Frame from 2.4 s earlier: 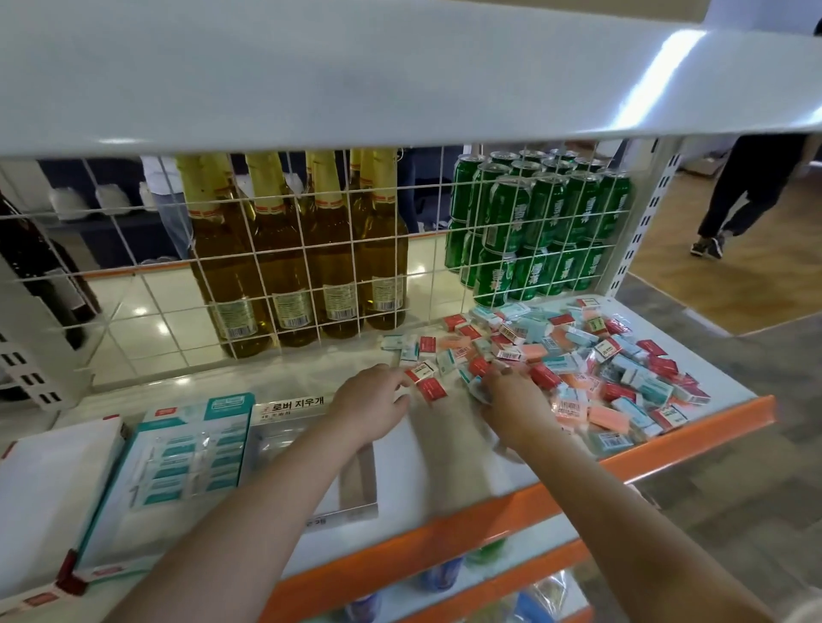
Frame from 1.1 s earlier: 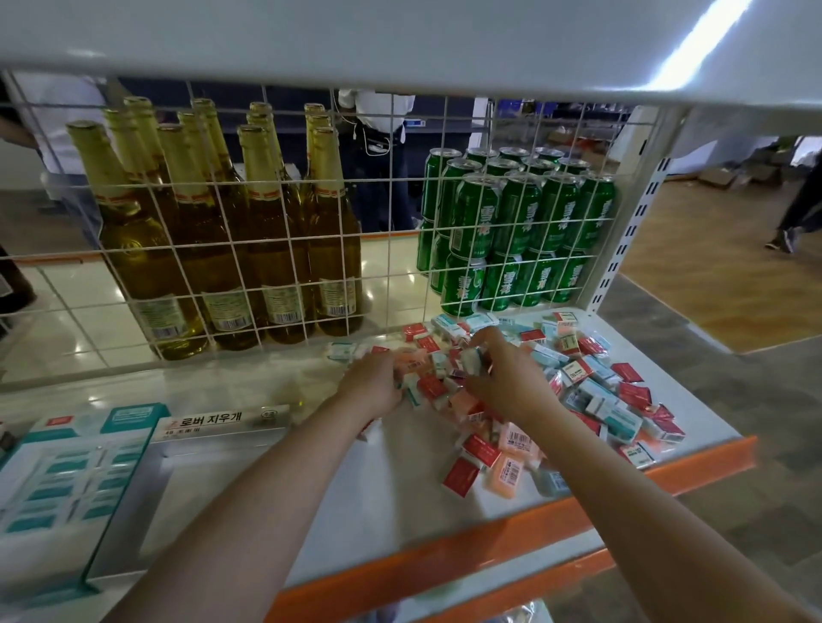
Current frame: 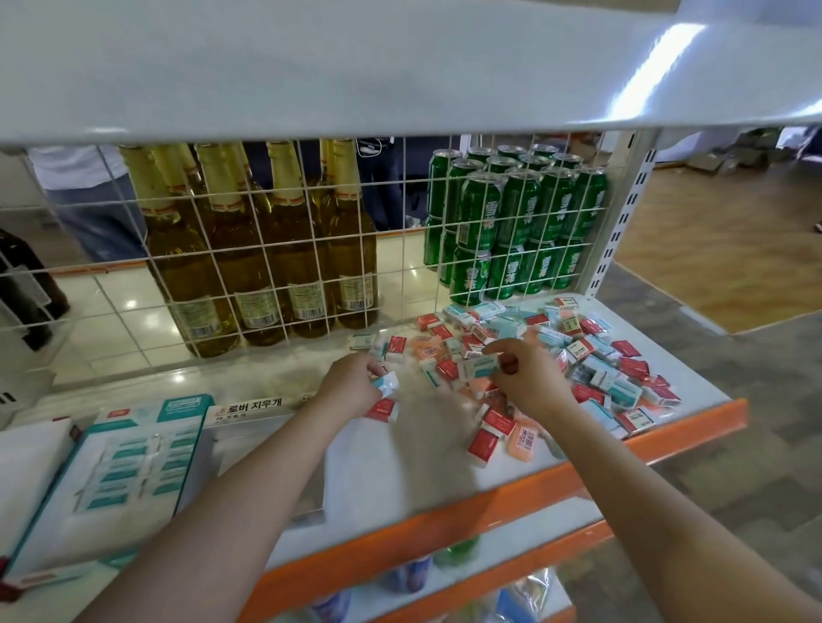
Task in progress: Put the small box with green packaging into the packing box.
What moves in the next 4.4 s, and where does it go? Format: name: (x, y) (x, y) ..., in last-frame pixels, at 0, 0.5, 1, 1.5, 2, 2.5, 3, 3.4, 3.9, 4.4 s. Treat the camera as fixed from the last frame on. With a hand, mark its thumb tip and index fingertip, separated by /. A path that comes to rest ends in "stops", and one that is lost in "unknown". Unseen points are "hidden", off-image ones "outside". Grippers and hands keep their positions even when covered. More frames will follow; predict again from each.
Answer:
small green-and-white eraser box: (387, 383) (375, 399) (384, 378) (377, 379) (285, 403) (115, 486) (93, 515) (96, 523) (103, 519) (103, 518)
small green-and-white eraser box: (479, 367) (449, 377) (448, 376) (428, 372) (351, 394) (180, 469) (136, 503) (133, 513) stops
left hand: (374, 389)/(383, 374) (373, 410)/(389, 370) (365, 369)/(363, 351) (354, 388)/(358, 369) (257, 407)/(265, 386) (72, 475)/(104, 448) (61, 495)/(90, 475) (75, 486)/(97, 463) (92, 515)/(105, 510) (99, 515)/(115, 498)
right hand: (498, 371)/(484, 350) (463, 387)/(450, 368) (465, 384)/(450, 366) (452, 386)/(436, 364) (377, 403)/(363, 374) (211, 467)/(208, 438) (166, 484)/(167, 455) (157, 491)/(166, 467) (159, 500)/(170, 477) (156, 496)/(167, 479)

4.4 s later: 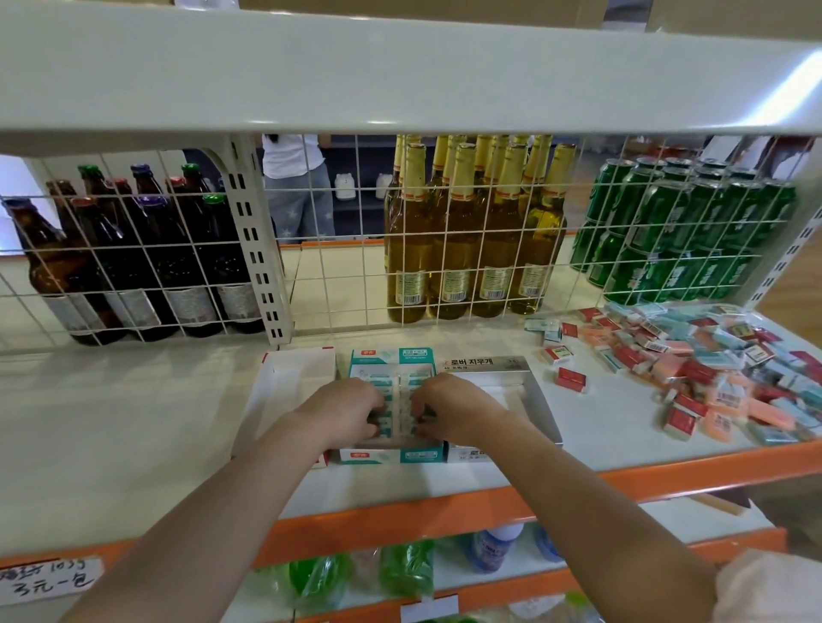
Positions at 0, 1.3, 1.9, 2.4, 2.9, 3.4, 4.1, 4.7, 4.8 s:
small green-and-white eraser box: (536, 325) (536, 325) (536, 325) (537, 333) (513, 340) (497, 332) (503, 333) (532, 349) (529, 351)
small green-and-white eraser box: (552, 333) (552, 333) (552, 333) (542, 330) (531, 327) (529, 342) (559, 342) (583, 358) (588, 361)
left hand: (380, 423)/(381, 414) (563, 335)/(550, 344) (555, 336)/(534, 335) (536, 341)/(526, 340) (513, 327)/(504, 327) (492, 317)/(488, 313) (500, 323)/(493, 314) (528, 340)/(529, 331) (525, 345)/(524, 327)
right hand: (417, 417)/(417, 407) (630, 343)/(611, 338) (625, 335)/(607, 334) (567, 321)/(566, 327) (552, 322)/(543, 312) (541, 341)/(540, 335) (570, 333)/(562, 326) (600, 359)/(592, 347) (603, 361)/(594, 349)

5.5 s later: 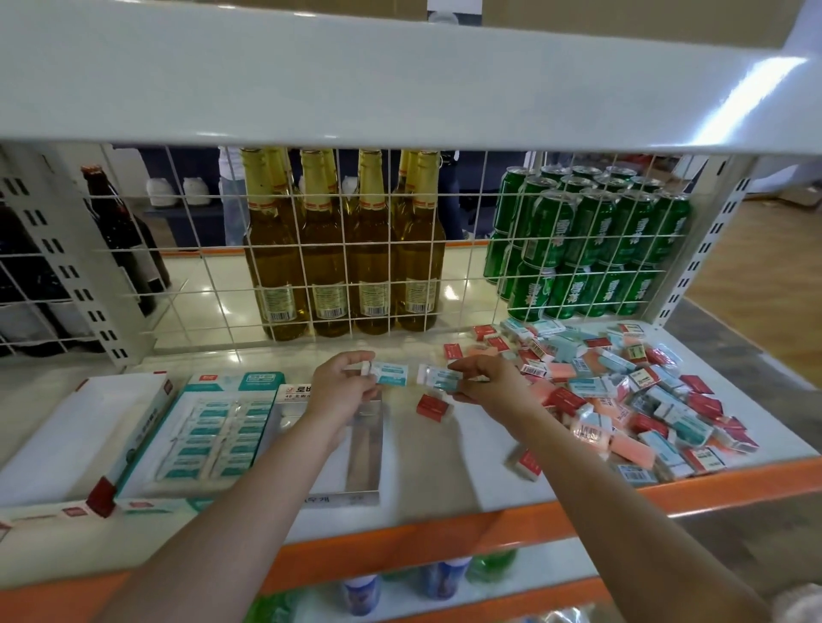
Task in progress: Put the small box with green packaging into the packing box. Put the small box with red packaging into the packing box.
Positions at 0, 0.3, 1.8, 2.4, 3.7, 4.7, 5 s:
small green-and-white eraser box: (389, 374) (377, 383) (169, 475) (163, 486) (174, 486) stops
small green-and-white eraser box: (441, 379) (426, 384) (227, 468) (220, 484) hidden (225, 486) (225, 486)
small red-and-white eraser box: (433, 407) (433, 407) (433, 407) (433, 407) (433, 407) (449, 379) (447, 382)
small red-and-white eraser box: (444, 384) (444, 384) (444, 384) (444, 384) (444, 384) (502, 375) (496, 375)
left hand: (372, 378)/(375, 356) (358, 385)/(360, 365) (148, 454)/(169, 450) (171, 508)/(168, 496) (365, 411)/(374, 407) (462, 384)/(445, 374) (458, 381)/(444, 380)
right hand: (460, 387)/(450, 370) (446, 381)/(434, 370) (241, 458)/(233, 452) (212, 497)/(225, 468) (447, 415)/(456, 393) (521, 382)/(519, 367) (512, 380)/(513, 364)

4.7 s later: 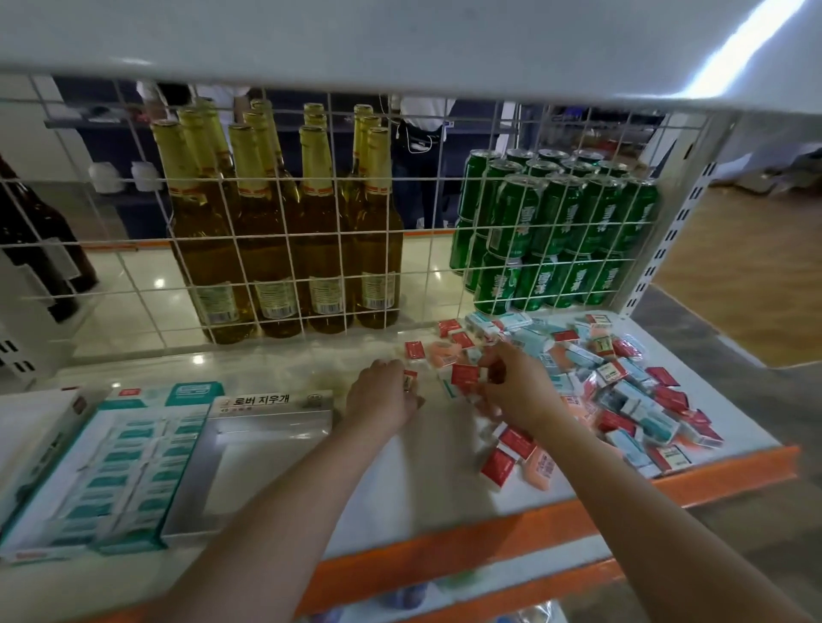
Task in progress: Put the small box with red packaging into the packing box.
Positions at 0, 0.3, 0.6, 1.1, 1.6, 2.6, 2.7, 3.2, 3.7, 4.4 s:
small red-and-white eraser box: (408, 382) (406, 385) (392, 390) (394, 393) (393, 406) (404, 410) (403, 406) (382, 399) (366, 398) (346, 397)
small red-and-white eraser box: (465, 375) (459, 376) (450, 386) (454, 398) (451, 396) (453, 413) (452, 408) (436, 423) (428, 403) (397, 392)
left hand: (422, 387)/(404, 376) (418, 384)/(403, 383) (394, 382)/(389, 383) (376, 400)/(385, 384) (382, 393)/(386, 388) (393, 426)/(402, 397) (393, 424)/(402, 393) (374, 415)/(378, 385) (347, 408)/(353, 379) (325, 401)/(326, 380)
right hand: (483, 384)/(482, 367) (474, 382)/(475, 364) (463, 382)/(460, 365) (470, 403)/(461, 380) (466, 406)/(461, 382) (475, 425)/(463, 401) (474, 423)/(463, 396) (445, 414)/(436, 385) (431, 409)/(429, 373) (424, 388)/(402, 375)

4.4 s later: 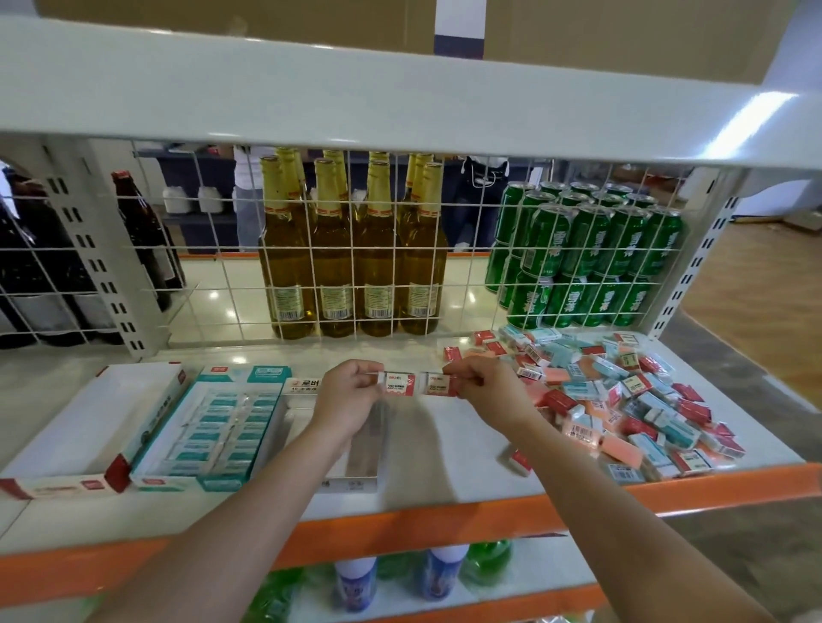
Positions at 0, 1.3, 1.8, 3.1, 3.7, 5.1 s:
small red-and-white eraser box: (398, 383) (55, 419) (48, 435) (28, 430) (59, 409) (51, 414)
small red-and-white eraser box: (441, 384) (114, 414) (121, 427) (122, 432) (135, 422) (116, 414)
left hand: (381, 384)/(383, 367) (79, 400)/(102, 394) (67, 404)/(93, 397) (51, 410)/(81, 393) (88, 387)/(117, 368) (75, 390)/(104, 373)
right hand: (465, 380)/(446, 369) (134, 399)/(131, 401) (120, 417)/(147, 397) (127, 430)/(142, 417) (130, 425)/(148, 404) (123, 404)/(136, 391)

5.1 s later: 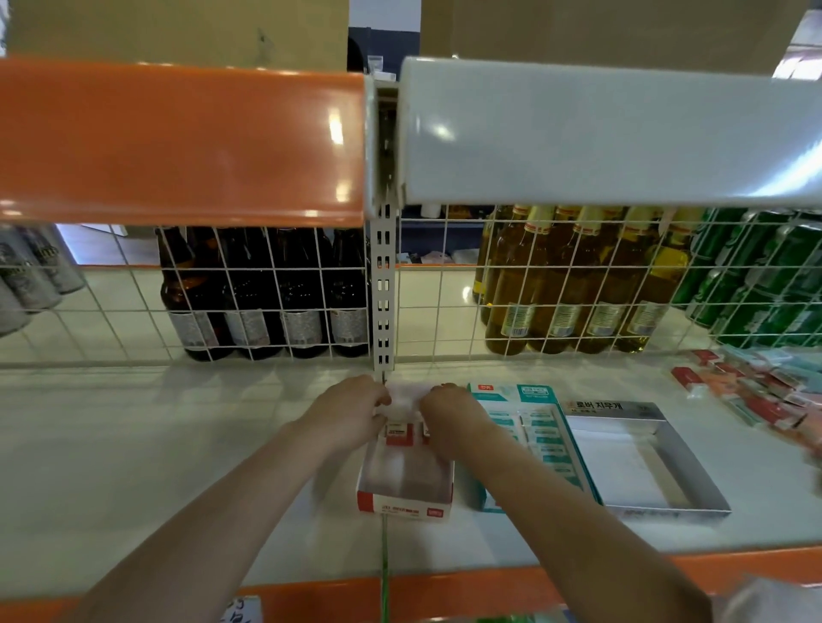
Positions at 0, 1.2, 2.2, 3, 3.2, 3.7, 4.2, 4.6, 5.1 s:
small red-and-white eraser box: (399, 433) (399, 433) (412, 487) hidden hidden hidden hidden hidden hidden
small red-and-white eraser box: (426, 432) (443, 436) (450, 481) hidden hidden hidden hidden hidden hidden
white-and-red cardboard packing box: (408, 455) (425, 451) (426, 448) (418, 425) stops
small red-and-white eraser box: hidden hidden hidden hidden hidden hidden (789, 408) (778, 408) (766, 405)
left hand: (386, 407)/(393, 389) (404, 406)/(408, 386) (461, 454)/(434, 477) (509, 436)/(504, 425) (566, 435)/(561, 426) (730, 437)/(716, 427) (787, 426)/(757, 405) (790, 422)/(763, 394) (783, 418)/(763, 392)
right hand: (431, 422)/(427, 408) (448, 410)/(441, 389) (462, 414)/(459, 392) (532, 411)/(524, 387) (627, 418)/(606, 401) (809, 430)/(785, 423) outside/(799, 379) (808, 393)/(782, 385) (807, 386)/(806, 382)

